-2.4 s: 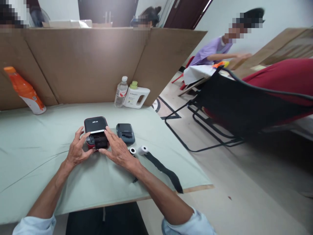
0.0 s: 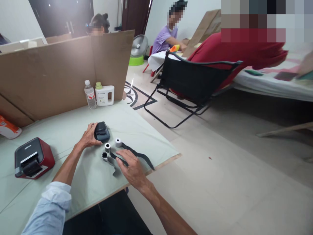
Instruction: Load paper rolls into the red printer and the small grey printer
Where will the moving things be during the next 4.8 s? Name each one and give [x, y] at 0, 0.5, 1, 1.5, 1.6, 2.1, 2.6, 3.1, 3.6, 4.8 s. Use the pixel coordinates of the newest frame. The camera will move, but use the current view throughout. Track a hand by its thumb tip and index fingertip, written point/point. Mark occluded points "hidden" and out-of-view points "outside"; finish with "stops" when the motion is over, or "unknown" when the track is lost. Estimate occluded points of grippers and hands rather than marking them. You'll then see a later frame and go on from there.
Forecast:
small grey printer: [102, 132] [96, 132] [81, 142] [76, 146] stops
left hand: [101, 144]/[98, 123] [98, 143]/[92, 123] [82, 154]/[75, 133] [78, 154]/[70, 139] [76, 151]/[70, 139] [75, 147]/[73, 140] [74, 146]/[75, 145] [78, 153]/[72, 143] [78, 159]/[69, 142] [75, 157]/[73, 147]
right hand: [118, 158]/[113, 154] [116, 158]/[112, 153] [109, 155]/[104, 149] [81, 162]/[83, 146] [80, 161]/[83, 146] [81, 159]/[84, 145] [90, 152]/[90, 142] [81, 148]/[77, 144] [82, 148]/[78, 145] [77, 154]/[81, 141]

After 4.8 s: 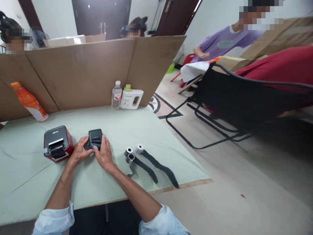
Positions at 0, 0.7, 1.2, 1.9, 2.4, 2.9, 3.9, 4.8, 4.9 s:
left hand: [93, 148]/[92, 138] [95, 148]/[90, 136] [94, 148]/[89, 134] [93, 148]/[91, 136] [93, 149]/[92, 134] [89, 139]/[90, 135] [90, 138]/[89, 129] [90, 134]/[91, 127] [90, 130]/[89, 127]

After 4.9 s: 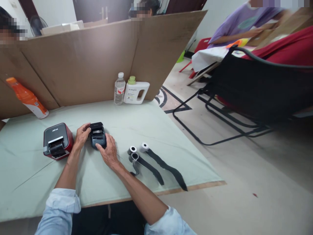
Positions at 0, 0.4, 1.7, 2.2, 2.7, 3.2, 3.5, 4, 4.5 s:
black paper roll with white end: [133, 151] [133, 151] [133, 151] [133, 151] [133, 151] [134, 146] [135, 146] [137, 146] [138, 147]
thin nearly empty paper roll: [97, 132] [97, 132] [95, 128] [93, 125] [115, 149] [123, 160] [122, 164] stops
left hand: [92, 128]/[91, 125] [96, 136]/[96, 129] [93, 128]/[94, 127] [94, 126]/[96, 125] [117, 149]/[118, 152] [122, 159]/[129, 163] [123, 159]/[137, 160] [133, 158]/[134, 160] [138, 157]/[137, 159]
right hand: [98, 144]/[104, 133] [98, 144]/[104, 133] [97, 143]/[104, 130] [95, 145]/[104, 128] [149, 161]/[146, 152] [160, 162]/[153, 162] stops

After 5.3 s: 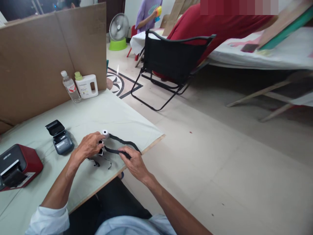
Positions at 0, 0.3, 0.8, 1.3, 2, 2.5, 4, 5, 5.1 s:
small grey printer: [63, 142] [63, 142] [63, 142] [63, 142] [63, 142] [63, 142] [65, 145] [63, 149] [64, 148]
black paper roll with white end: [101, 143] [96, 143] [65, 140] [63, 141] [63, 141] [62, 142] [65, 143] hidden hidden
left hand: [102, 144]/[107, 139] [96, 144]/[100, 142] [61, 146]/[64, 141] [57, 146]/[60, 142] [57, 146]/[60, 141] [57, 146]/[59, 141] [62, 140]/[57, 136] [60, 155]/[60, 144] [61, 156]/[59, 144]
right hand: [121, 153]/[117, 152] [117, 150]/[114, 150] [82, 149]/[72, 151] [72, 153]/[62, 155] [69, 155]/[60, 157] [70, 151]/[58, 154] [68, 158]/[64, 159] [68, 167]/[67, 167] [67, 164]/[64, 162]

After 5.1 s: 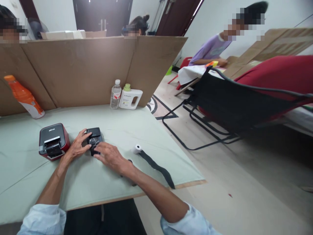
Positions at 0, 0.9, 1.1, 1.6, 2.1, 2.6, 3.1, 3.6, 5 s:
small grey printer: [94, 139] [94, 139] [94, 139] [94, 139] [95, 139] [95, 138] [114, 131] [121, 132] [121, 131]
left hand: [90, 145]/[92, 134] [93, 150]/[91, 134] [93, 152]/[90, 133] [87, 146]/[87, 131] [92, 147]/[88, 130] [92, 148]/[88, 126] [113, 141]/[109, 119] [115, 141]/[116, 123] [44, 144]/[48, 142]
right hand: [95, 154]/[93, 151] [106, 143]/[97, 135] [106, 143]/[97, 134] [105, 144]/[99, 134] [105, 145]/[100, 141] [105, 143]/[100, 143] [122, 136]/[119, 136] [132, 134]/[127, 129] [58, 154]/[57, 146]

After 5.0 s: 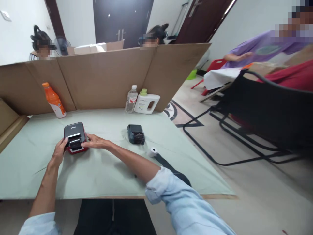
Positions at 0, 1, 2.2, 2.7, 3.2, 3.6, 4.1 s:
red printer with black lid: [75, 138] [113, 136] stops
left hand: [69, 136]/[71, 136] [107, 137]/[107, 131] [107, 144]/[105, 135] [107, 145]/[106, 138] [107, 144]/[106, 140] [106, 144]/[105, 137] [108, 140]/[109, 136]
right hand: [80, 146]/[78, 139] [123, 146]/[115, 137] [124, 147]/[118, 130] [123, 147]/[118, 133] [122, 146]/[117, 134] [121, 146]/[117, 132] [120, 137]/[113, 134]

